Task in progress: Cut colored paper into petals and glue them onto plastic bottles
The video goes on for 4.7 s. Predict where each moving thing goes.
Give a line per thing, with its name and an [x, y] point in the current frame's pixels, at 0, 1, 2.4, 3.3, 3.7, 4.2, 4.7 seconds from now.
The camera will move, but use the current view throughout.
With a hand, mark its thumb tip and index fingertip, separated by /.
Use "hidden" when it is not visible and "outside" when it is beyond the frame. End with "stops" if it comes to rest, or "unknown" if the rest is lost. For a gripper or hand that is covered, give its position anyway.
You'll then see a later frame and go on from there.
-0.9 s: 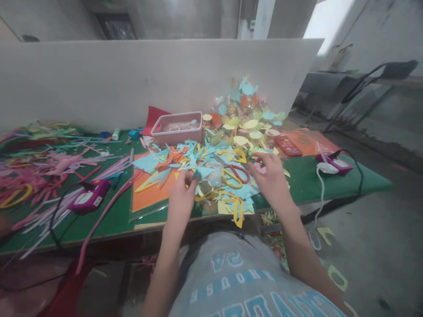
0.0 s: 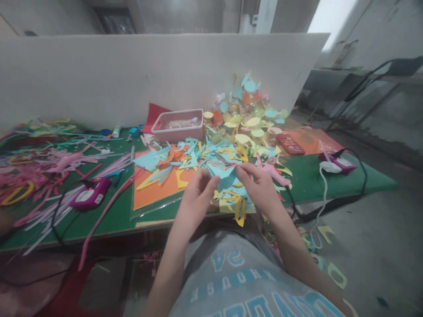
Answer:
light blue paper piece: [224, 175] [218, 166] [210, 168] stops
left hand: [218, 176]/[210, 183] [205, 161]/[206, 159] [183, 169]/[189, 173] [187, 176]/[191, 177] stops
right hand: [235, 169]/[230, 175] [229, 159]/[227, 156] [202, 177]/[209, 156] [200, 181]/[206, 160] [200, 181]/[205, 160] [202, 181]/[207, 162] [205, 181]/[207, 164]

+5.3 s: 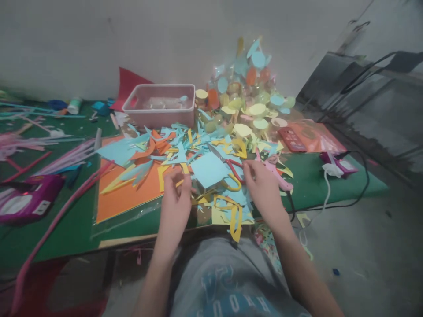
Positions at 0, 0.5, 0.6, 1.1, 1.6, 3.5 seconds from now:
light blue paper piece: [209, 169] [211, 172] [207, 171] [175, 156] [165, 151] [171, 150]
red and yellow handled scissors: [231, 167] [226, 164] [225, 164] [224, 168] [210, 170] hidden
left hand: [187, 175]/[183, 173] [209, 165]/[200, 164] [206, 165]/[196, 164] [171, 148]/[163, 154] [162, 144]/[157, 150] [172, 145]/[174, 153]
right hand: [245, 165]/[239, 166] [230, 175]/[231, 174] [228, 174]/[230, 174] [217, 176]/[225, 168] [211, 186]/[206, 175] unknown

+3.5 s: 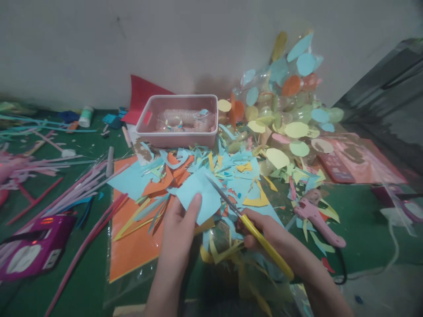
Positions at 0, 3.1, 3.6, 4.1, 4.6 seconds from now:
left hand: [199, 192]/[198, 191] [198, 196]/[192, 184] [203, 197]/[195, 190] [199, 194]/[190, 186] [210, 196]/[199, 187]

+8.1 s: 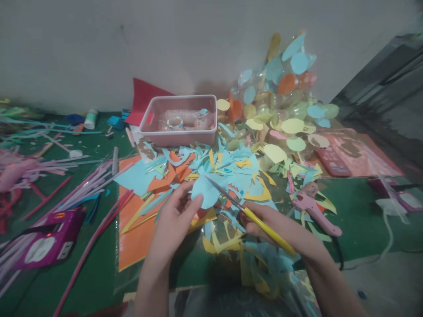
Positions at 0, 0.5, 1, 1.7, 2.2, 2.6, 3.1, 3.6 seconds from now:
light blue paper piece: [206, 191] [206, 189] [203, 194] [201, 191] [198, 192] [202, 204] [196, 223] [197, 225]
red and yellow handled scissors: hidden [242, 207] [241, 207] [239, 207] [237, 203] [232, 190] [243, 195] [243, 195]
bunch of yellow and blue paper scraps: [263, 268] [263, 268] [263, 268] [263, 268] [263, 268] [263, 268] [255, 266] [259, 255]
left hand: [202, 195]/[197, 185] [204, 191]/[201, 184] [201, 192]/[198, 182] [198, 190]/[194, 182] [193, 193]/[187, 184] [198, 212]/[195, 194] [188, 229]/[186, 210] [194, 242]/[188, 209]

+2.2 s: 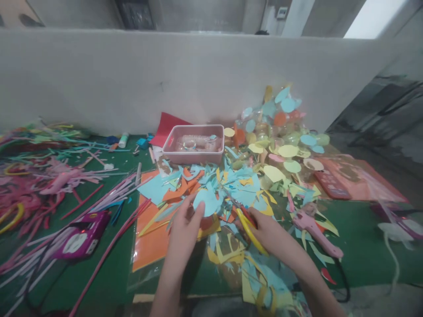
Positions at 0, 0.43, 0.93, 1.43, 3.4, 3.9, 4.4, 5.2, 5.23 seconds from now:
light blue paper piece: [207, 202] [211, 211] [204, 228] [206, 227] [185, 225] [188, 227] [211, 234] [218, 252] [214, 249]
red and yellow handled scissors: [241, 216] [237, 205] [250, 216] stops
bunch of yellow and blue paper scraps: [264, 284] [264, 284] [258, 283] [262, 271] hidden hidden hidden hidden hidden
left hand: [204, 201]/[198, 195] [207, 215]/[204, 203] [199, 231]/[196, 217] [203, 238]/[199, 215] [183, 233]/[179, 212] [190, 236]/[186, 215] [215, 247]/[203, 217] [223, 257]/[225, 244] [219, 253]/[222, 241]
right hand: [237, 219]/[243, 225] [242, 211]/[247, 209] [260, 281]/[248, 246] [257, 259]/[245, 242] unknown

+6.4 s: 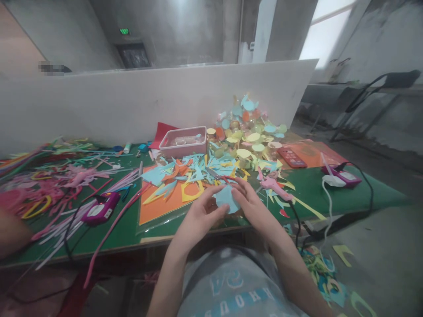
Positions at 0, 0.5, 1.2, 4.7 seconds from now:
left hand: [230, 205]/[226, 189] [231, 206]/[229, 190] [225, 195]/[225, 189] unknown
right hand: [230, 188]/[232, 178] [231, 187]/[232, 181] [223, 199]/[226, 183] [283, 115]/[295, 109]

